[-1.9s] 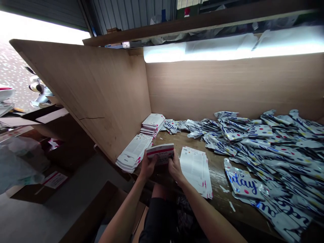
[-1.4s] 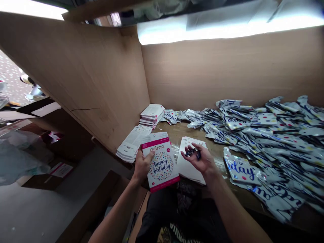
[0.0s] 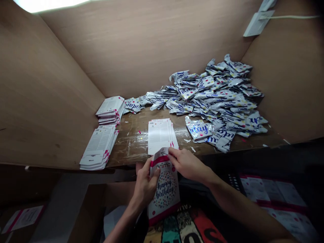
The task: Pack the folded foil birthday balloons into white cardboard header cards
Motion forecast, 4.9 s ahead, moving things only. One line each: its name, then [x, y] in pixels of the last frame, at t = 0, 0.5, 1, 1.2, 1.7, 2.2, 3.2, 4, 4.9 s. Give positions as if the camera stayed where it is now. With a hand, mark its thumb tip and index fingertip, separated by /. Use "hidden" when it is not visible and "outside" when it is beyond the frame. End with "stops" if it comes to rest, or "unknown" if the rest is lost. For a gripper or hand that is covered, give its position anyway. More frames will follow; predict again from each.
stack of white and pink header cards: [164, 187] [161, 184] [131, 186] [135, 186] [119, 153] [110, 106] stops
stack of white and pink header cards: [161, 135] [161, 135] [161, 135] [161, 135] [161, 135] [161, 135] [143, 130] [106, 142] [105, 156]
small dark-handled cutting pliers: hidden [190, 145] [170, 149] [166, 154] [173, 162] [183, 157] [170, 134] [132, 135] [158, 121]
left hand: [160, 168]/[160, 158] [155, 162]/[155, 156] [156, 171]/[152, 166] [157, 172]/[153, 170] [111, 132]/[110, 128] [124, 102]/[117, 100] [140, 130]/[138, 128] [108, 145]/[104, 141] [96, 151]/[108, 148]
right hand: [169, 156]/[168, 160] [180, 150]/[179, 152] [163, 154]/[165, 153] [163, 156]/[165, 159] [174, 164]/[173, 169] [178, 157]/[174, 155] [165, 135]/[166, 138] [124, 140]/[125, 135] [150, 128]/[154, 125]

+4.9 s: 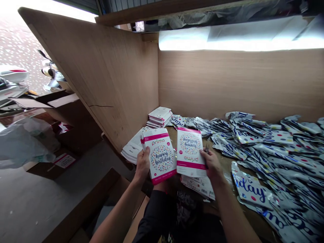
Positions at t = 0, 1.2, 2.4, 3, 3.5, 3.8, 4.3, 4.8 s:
stack of white and pink header cards: [160, 156] [166, 170] [195, 217] [196, 236] [196, 207] [206, 193] [165, 112] [164, 112]
single happy birthday header card: [190, 152] [194, 156] [194, 156] [194, 156] [194, 156] [194, 156] [194, 156] [192, 159]
small dark-handled cutting pliers: [207, 148] [196, 161] hidden hidden [218, 191] [229, 189] [239, 191] [205, 168]
left hand: [150, 146]/[154, 147] [163, 156]/[162, 153] [194, 195]/[187, 180] [200, 211]/[201, 191] [192, 190]/[185, 177] [204, 201]/[197, 182] [172, 113]/[169, 111] [184, 155]/[181, 155]
right hand: [197, 150]/[199, 149] [192, 154]/[191, 148] [205, 185]/[199, 182] [207, 195]/[205, 199] [213, 196]/[206, 187] [220, 184]/[216, 183] [231, 188]/[228, 187] [202, 171]/[203, 168]

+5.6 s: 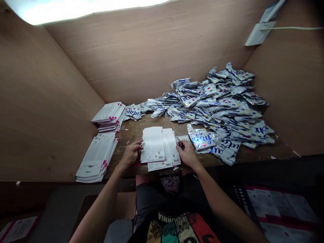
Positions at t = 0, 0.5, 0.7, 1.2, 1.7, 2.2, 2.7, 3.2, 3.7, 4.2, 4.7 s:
stack of white and pink header cards: [161, 148] [161, 147] [161, 146] [162, 149] [169, 150] [171, 147] [168, 140] [178, 162] [171, 145] [165, 137] [164, 136]
small dark-handled cutting pliers: [181, 144] [175, 146] [166, 149] [170, 151] [181, 154] [181, 149] [180, 142] [184, 137] [190, 131] [178, 122] [177, 131]
left hand: [140, 146]/[143, 148] [152, 148]/[148, 147] [154, 148]/[150, 150] [154, 148]/[151, 145] [157, 146]/[153, 147] [160, 143]/[155, 139] [160, 146]/[157, 139] [159, 149]/[159, 146] [162, 147]/[159, 142] [159, 135]/[155, 132] [163, 138]/[160, 135]
right hand: [178, 145]/[177, 145] [172, 149]/[172, 146] [162, 152]/[162, 148] [168, 154]/[166, 152] [178, 144]/[179, 146] [168, 149]/[166, 141] [175, 142]/[174, 136] [171, 157]/[168, 156] [178, 131]/[181, 130] [169, 121]/[174, 122] [172, 130]/[171, 128]

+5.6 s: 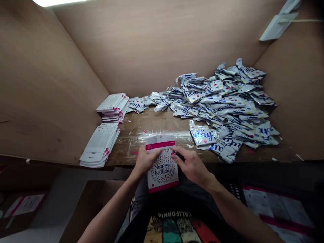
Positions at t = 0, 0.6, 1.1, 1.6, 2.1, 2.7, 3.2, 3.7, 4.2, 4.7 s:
stack of white and pink header cards: [162, 164] [164, 183] [167, 183] [168, 188] [166, 188] [162, 175] [180, 176] [173, 174] [166, 178] [182, 186]
small dark-handled cutting pliers: [178, 156] hidden hidden hidden hidden [287, 145] [289, 150] stops
left hand: [162, 149]/[161, 146] [166, 164]/[166, 161] [166, 163]/[164, 157] [169, 169]/[169, 161] [167, 168]/[167, 161] [161, 162]/[156, 158] [176, 158]/[170, 152] [171, 163]/[170, 159] [167, 165]/[165, 164] [160, 155]/[169, 161]
right hand: [173, 156]/[169, 148] [172, 164]/[170, 164] [177, 165]/[171, 164] [176, 164]/[169, 161] [179, 166]/[175, 169] [275, 144]/[279, 140] [211, 150]/[204, 147] [181, 168]/[180, 170] [176, 174]/[173, 177] [182, 168]/[176, 161]

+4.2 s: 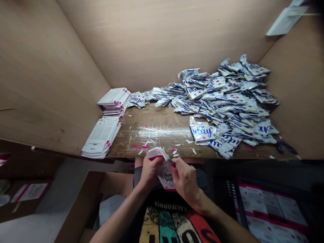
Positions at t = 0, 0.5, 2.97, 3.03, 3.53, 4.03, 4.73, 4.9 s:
stack of white and pink header cards: [163, 169] [178, 176] [192, 171] [186, 161] [162, 156] [118, 114] [115, 85] [117, 101]
left hand: [164, 157]/[163, 156] [158, 146]/[167, 153] [169, 165]/[174, 164] [169, 168]/[173, 163] [141, 170]/[145, 162] [119, 140]/[116, 134] [128, 143]/[129, 141] [128, 143]/[129, 141]
right hand: [173, 166]/[170, 168] [179, 159]/[174, 153] [190, 144]/[188, 145] [184, 144]/[183, 144] [164, 165]/[161, 160] [123, 115]/[114, 111] [112, 87]/[114, 86] [115, 95]/[114, 93]

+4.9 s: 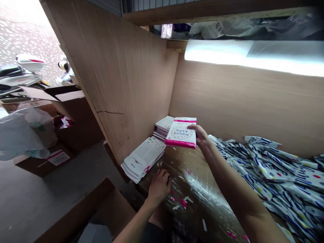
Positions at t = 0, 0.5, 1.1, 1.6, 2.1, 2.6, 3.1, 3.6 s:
stack of white and pink header cards: [182, 132] [150, 148] [195, 170] [224, 196] stops
single white header card: hidden hidden hidden hidden hidden [236, 209] [227, 235] outside
left hand: [170, 180]/[171, 178] [170, 181]/[171, 179] [162, 170]/[163, 171] [193, 179]/[190, 188] [209, 187]/[206, 188] [225, 209]/[217, 209] [218, 228]/[232, 218] outside/[212, 214]
right hand: [187, 128]/[185, 125] [155, 153]/[148, 151] [205, 179]/[196, 171] outside outside outside/[249, 229] outside outside

